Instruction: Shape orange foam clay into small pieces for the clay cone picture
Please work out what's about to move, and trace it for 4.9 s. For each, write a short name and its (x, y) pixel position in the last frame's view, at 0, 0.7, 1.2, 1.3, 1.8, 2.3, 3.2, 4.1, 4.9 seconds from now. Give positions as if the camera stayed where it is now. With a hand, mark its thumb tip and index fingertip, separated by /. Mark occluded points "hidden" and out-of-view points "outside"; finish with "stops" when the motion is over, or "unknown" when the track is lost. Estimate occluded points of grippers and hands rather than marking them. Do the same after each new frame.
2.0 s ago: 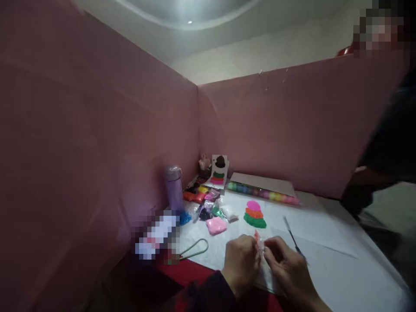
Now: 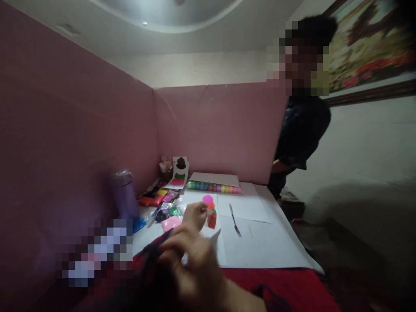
small plastic bag of orange clay: (212, 219) (211, 221) (215, 218) (215, 219) (220, 214) (220, 221) stops
left hand: (208, 207)/(210, 210) (210, 225)/(211, 224) (210, 218)/(211, 221) (211, 218)/(216, 223) (212, 214)/(214, 209) (218, 219)/(220, 219) (216, 221)/(223, 218) (219, 219)/(221, 218) (221, 219)/(222, 224)

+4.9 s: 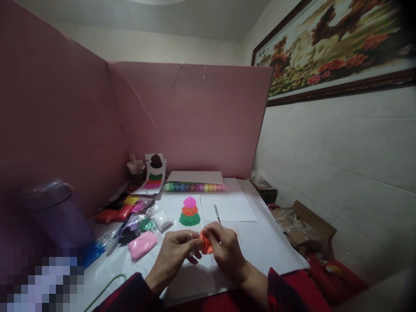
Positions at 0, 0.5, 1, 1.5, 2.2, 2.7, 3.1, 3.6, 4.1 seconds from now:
small plastic bag of orange clay: (205, 243) (204, 248) (203, 249) (206, 247) (207, 247) (208, 249) (209, 247) (210, 250) (202, 236)
left hand: (205, 238)/(207, 242) (204, 240)/(206, 247) (204, 244)/(208, 245) (204, 242)/(205, 245) (206, 246)/(208, 242) (211, 253)/(210, 249) (212, 253)/(214, 244) (217, 263)/(214, 260) (205, 242)/(207, 241)
right hand: (206, 230)/(204, 238) (205, 240)/(201, 245) (204, 239)/(203, 242) (205, 233)/(207, 239) (205, 232)/(208, 239) (205, 231)/(208, 241) (208, 229)/(210, 237) (207, 230)/(210, 238) (204, 225)/(206, 237)

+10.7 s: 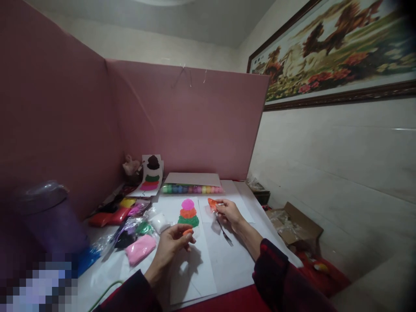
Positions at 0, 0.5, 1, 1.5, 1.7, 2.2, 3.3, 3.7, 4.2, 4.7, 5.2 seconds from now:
small plastic bag of orange clay: (213, 207) (212, 228) (215, 225) stops
small piece of orange clay: (188, 232) (189, 231) (194, 237) (193, 243) (191, 235) (191, 233) (184, 221) (197, 243) (195, 244) (189, 230) (192, 235)
left hand: (193, 231)/(192, 228) (193, 230)/(191, 228) (196, 233)/(197, 235) (199, 241)/(195, 242) (192, 231)/(190, 227) (189, 229)/(191, 233) (184, 225)/(184, 218) (199, 238)/(202, 246) (200, 242)/(197, 245) (189, 230)/(194, 224) (191, 232)/(190, 231)
right hand: (215, 204)/(214, 202) (215, 222)/(214, 217) (200, 240)/(197, 243) (198, 245)/(199, 250) (206, 223)/(208, 226) (204, 224)/(204, 226) (202, 229)/(201, 225) (198, 244)/(197, 249) (197, 248)/(197, 252) (207, 222)/(208, 224) (204, 225)/(203, 222)

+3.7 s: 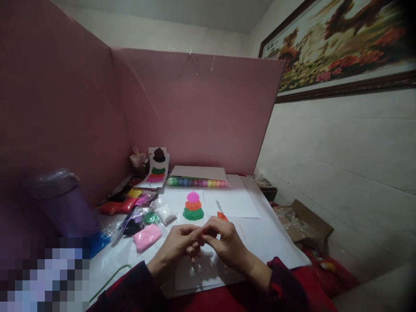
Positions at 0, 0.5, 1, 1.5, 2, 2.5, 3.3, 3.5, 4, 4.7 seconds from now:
small plastic bag of orange clay: (222, 217) (222, 217) (222, 217) (222, 217) (222, 217) (222, 217) (208, 218) (206, 220) (212, 231) (209, 227)
small piece of orange clay: (202, 234) (201, 235) (195, 221) (198, 226) (201, 231) (196, 223) (197, 228) (198, 227) hidden hidden
left hand: (204, 230)/(207, 237) (205, 234)/(202, 236) (194, 220)/(199, 215) (197, 223)/(196, 222) (200, 226)/(202, 238) (199, 226)/(197, 222) (199, 228)/(199, 224) (200, 226)/(200, 227) (208, 235)/(211, 237) (204, 238)/(213, 237)
right hand: (204, 235)/(202, 239) (202, 239)/(203, 243) (213, 214)/(214, 216) (210, 217)/(209, 214) (205, 233)/(199, 234) (227, 212)/(225, 215) (219, 222)/(218, 226) (217, 222)/(216, 226) (213, 232)/(210, 236) (214, 229)/(212, 235)

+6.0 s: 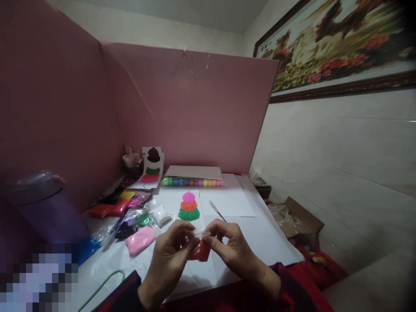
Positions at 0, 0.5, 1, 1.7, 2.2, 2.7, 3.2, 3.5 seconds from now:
small plastic bag of orange clay: (200, 249) (199, 251) (198, 251) (201, 255) (201, 261) (199, 259) (199, 256) (206, 239)
left hand: (199, 239)/(198, 230) (197, 233)/(195, 242) (197, 235)/(195, 240) (199, 234)/(198, 242) (202, 237)/(198, 247) (200, 236)/(196, 244) (196, 233)/(194, 246) (189, 226)/(190, 221)
right hand: (204, 236)/(205, 240) (207, 233)/(207, 241) (206, 234)/(205, 239) (206, 235)/(206, 241) (205, 238)/(206, 245) (205, 238)/(205, 243) (206, 234)/(207, 239) (213, 217)/(213, 224)

